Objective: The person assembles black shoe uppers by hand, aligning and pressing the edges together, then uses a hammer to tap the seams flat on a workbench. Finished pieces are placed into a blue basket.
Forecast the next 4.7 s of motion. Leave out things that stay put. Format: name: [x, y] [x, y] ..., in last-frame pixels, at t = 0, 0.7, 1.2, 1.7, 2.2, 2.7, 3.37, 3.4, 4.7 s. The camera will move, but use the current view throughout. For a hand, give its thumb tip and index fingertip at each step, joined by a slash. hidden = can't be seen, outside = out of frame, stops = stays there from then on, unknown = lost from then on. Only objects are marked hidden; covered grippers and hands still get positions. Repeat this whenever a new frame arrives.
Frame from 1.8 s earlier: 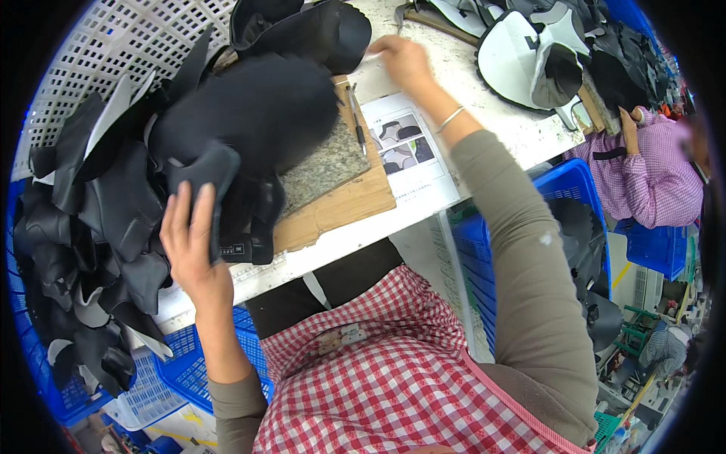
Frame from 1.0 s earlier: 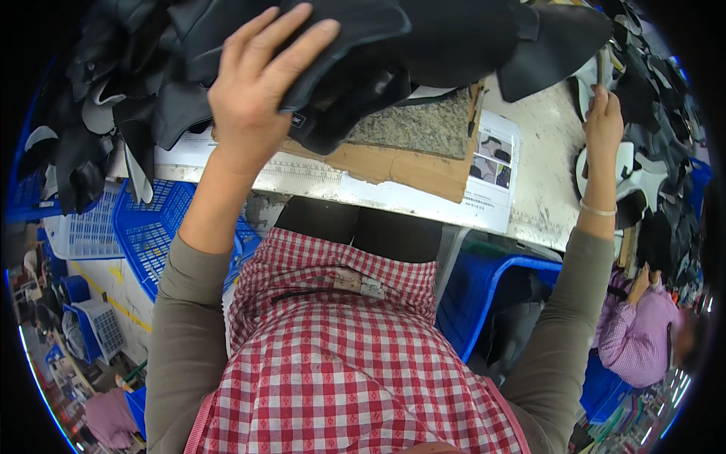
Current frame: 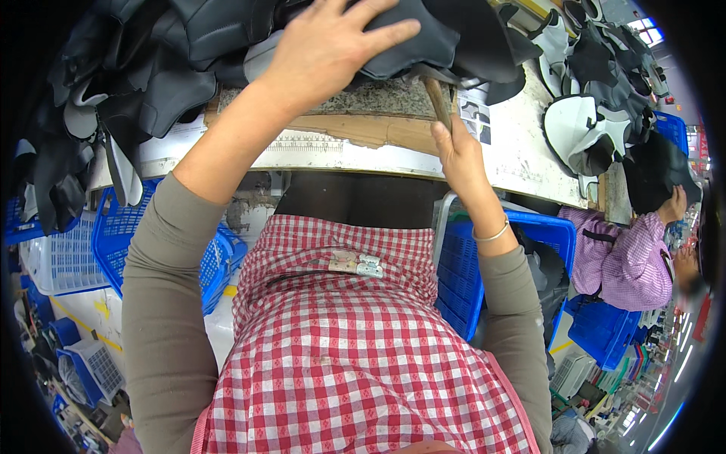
wooden-handled metal hammer: [438, 100] [423, 103] [422, 93] [436, 102] [419, 123] [476, 82] [430, 112] [429, 112] [436, 211]
black shoe upper: [425, 40] [416, 73] [406, 71] [419, 73] [413, 68] [336, 58] [385, 72] [384, 72] [203, 199]
left hand: [364, 43]/[412, 22] [398, 56]/[391, 44] [392, 43]/[374, 39] [394, 45]/[373, 43] [342, 76]/[325, 31] outside [340, 68]/[382, 37] [338, 77]/[374, 42] [155, 269]/[150, 202]
right hand: [431, 126]/[439, 128] [431, 125]/[448, 131] [434, 114]/[453, 121] [442, 117]/[457, 125] [418, 147]/[435, 145] [471, 119]/[480, 127] [431, 134]/[445, 137] [431, 134]/[445, 136] [418, 222]/[427, 202]

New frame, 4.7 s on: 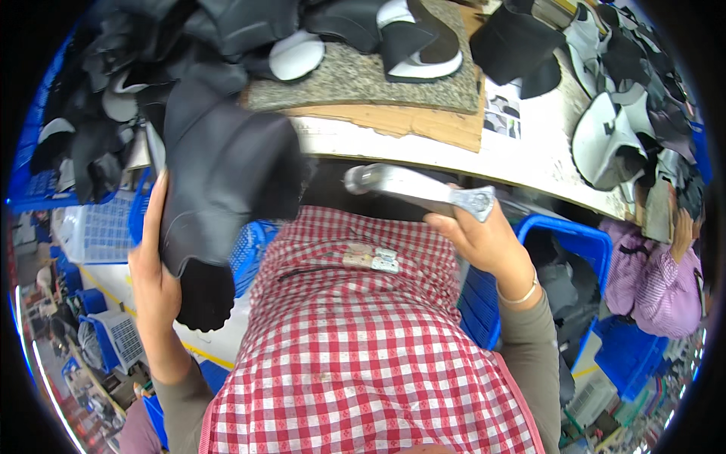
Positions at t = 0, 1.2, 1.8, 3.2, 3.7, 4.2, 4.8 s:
wooden-handled metal hammer: [442, 202] [404, 91] [526, 94] [410, 81] [449, 46] [433, 102] [479, 105]
black shoe upper: [221, 182] hidden hidden [213, 247] [213, 247] [213, 247] hidden
black shoe upper: [516, 48] outside [390, 55] [377, 43] [330, 49] [383, 17] [424, 72]
left hand: [169, 240]/[168, 179] outside [329, 89]/[386, 63] [336, 68]/[318, 45] outside [358, 12]/outside [390, 93]/[415, 37]
right hand: [429, 216]/[442, 196] [420, 114]/[435, 113] [520, 109]/[514, 129] [410, 101]/[432, 104] [449, 91]/[469, 98] [438, 122]/[451, 124] [476, 125]/[489, 134]

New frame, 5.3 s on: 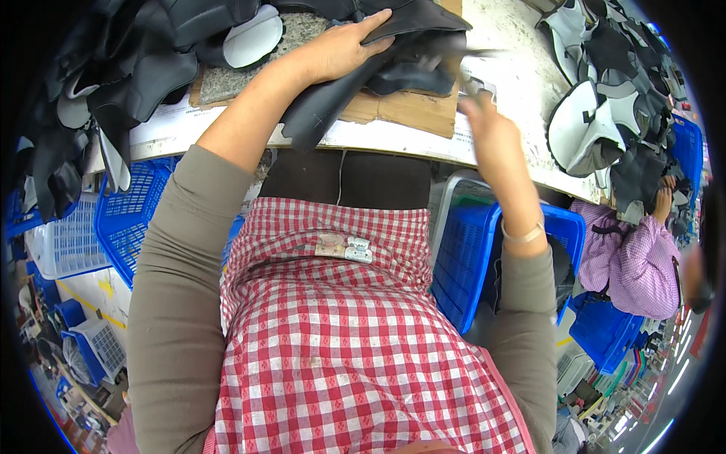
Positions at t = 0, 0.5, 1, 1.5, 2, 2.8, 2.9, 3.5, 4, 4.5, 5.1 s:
wooden-handled metal hammer: [459, 70] [455, 76] [445, 156] [400, 173] [407, 146] [380, 69] [383, 60] [411, 50] [425, 104] [396, 82] [426, 102]
black shoe upper: [380, 59] [376, 66] [168, 236] [174, 244] stops
black shoe upper: hidden hidden outside outside hidden [361, 26] [365, 27] [370, 31] outside [301, 51] outside
left hand: [392, 45]/[388, 12] [389, 48]/[386, 8] [160, 251]/[140, 204] [214, 16]/outside unknown
right hand: [472, 97]/[484, 105] [441, 105]/[455, 110] [444, 184]/[448, 177] [404, 194]/[417, 196] [408, 171]/[418, 173] [382, 91]/[405, 85] [388, 83]/[411, 80] [407, 79]/[426, 77] [415, 127]/[422, 121] [401, 102]/[418, 105] [424, 130]/[436, 126]

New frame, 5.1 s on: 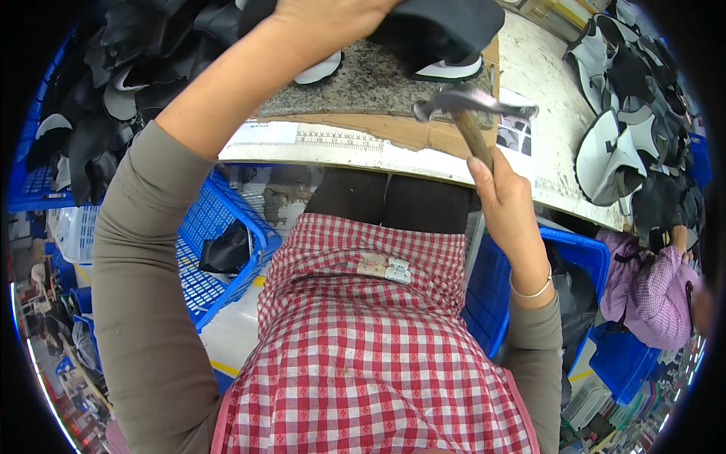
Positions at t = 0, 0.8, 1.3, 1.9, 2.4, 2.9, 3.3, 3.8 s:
wooden-handled metal hammer: [472, 134] [478, 118] [482, 88] [467, 157] [441, 177] [469, 175] [456, 194] [494, 135]
black shoe upper: [425, 25] [401, 82] [391, 111] [361, 129] [230, 251] stops
black shoe upper with white lining: [431, 26] [431, 26] [431, 26] [431, 26] [431, 26] [431, 26] [446, 8] [476, 70]
left hand: outside [384, 87]/[383, 40] [390, 93]/[385, 48] [317, 151]/[324, 80] [299, 87]/[335, 59] [343, 29]/[390, 18] outside [405, 69]/[461, 62]
right hand: [471, 159]/[479, 157] [483, 144]/[494, 148] [475, 113]/[491, 119] [462, 183]/[465, 183] [445, 201]/[452, 204] [465, 193]/[467, 201] [453, 211]/[460, 212] [492, 157]/[505, 156]

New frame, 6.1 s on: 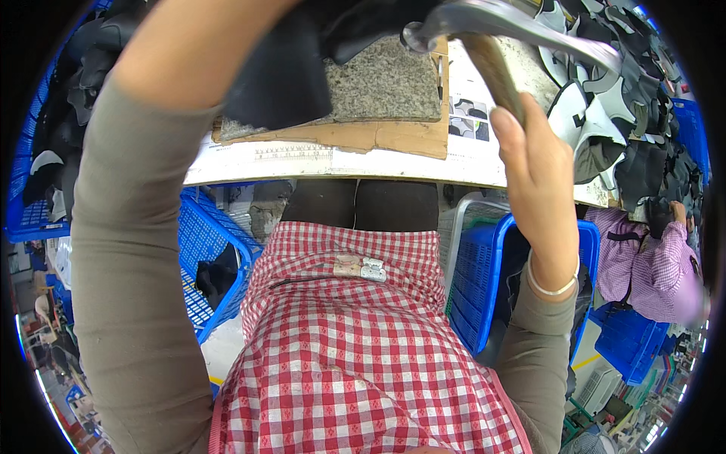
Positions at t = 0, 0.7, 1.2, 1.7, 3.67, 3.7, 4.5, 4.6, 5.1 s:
wooden-handled metal hammer: [492, 68] [427, 108] [419, 98] [385, 96] [402, 203] [408, 201] [441, 113] [433, 111] [427, 97]
black shoe upper with white lining: [312, 51] [389, 71] [364, 87] [348, 107] hidden hidden hidden hidden hidden
black shoe upper: hidden hidden hidden hidden [202, 12] [189, 18] [413, 51] [410, 55] [409, 67]
left hand: outside [360, 27]/[385, 3] [337, 98]/[339, 51] [340, 86]/[339, 47] [195, 13]/outside [174, 26]/[157, 12] [353, 66]/[389, 41] [367, 59]/[391, 35] [399, 49]/[398, 45]
right hand: [487, 121]/[496, 115] [426, 128]/[444, 127] [421, 118]/[440, 125] [394, 117]/[417, 117] [398, 222]/[414, 221] [402, 220]/[418, 220] [441, 136]/[456, 137] [438, 132]/[454, 133] [433, 115]/[453, 116]

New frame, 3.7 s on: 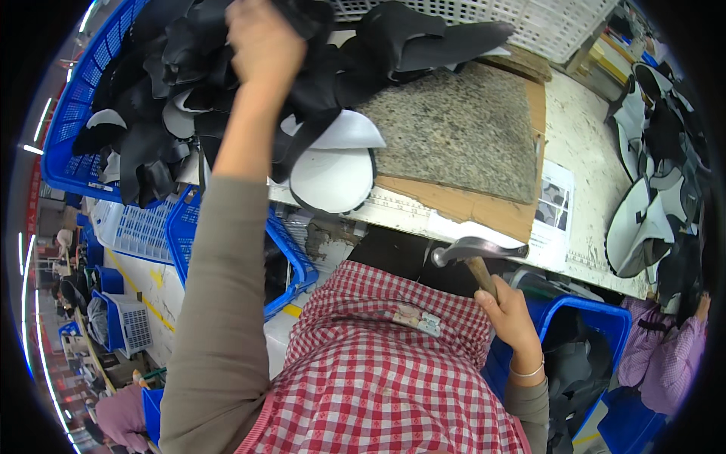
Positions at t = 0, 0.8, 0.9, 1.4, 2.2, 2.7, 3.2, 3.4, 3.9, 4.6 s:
wooden-handled metal hammer: [481, 272] [530, 195] [524, 192] [523, 178] [533, 199] [529, 175] [520, 182] [528, 171] [549, 180] [496, 285]
black shoe upper: [297, 23] [520, 129] [517, 133] [514, 145] [527, 153] [476, 155] [526, 156] [497, 146] [495, 145] [198, 277]
left hand: [280, 26]/[262, 5] [461, 128]/[502, 114] [476, 125]/[504, 107] [511, 126]/[506, 117] [469, 142]/[463, 109] [517, 121]/[534, 101] [496, 139]/[530, 126] [460, 155]/[491, 111] [473, 152]/[497, 111] [195, 265]/[171, 240]
right hand: [473, 290]/[485, 291] [526, 219]/[537, 220] [524, 214]/[536, 216] [526, 199]/[540, 201] [532, 217]/[529, 230] [529, 201]/[540, 210] [514, 200]/[527, 204] [528, 193]/[541, 201] [542, 201]/[549, 200] [489, 311]/[483, 316]

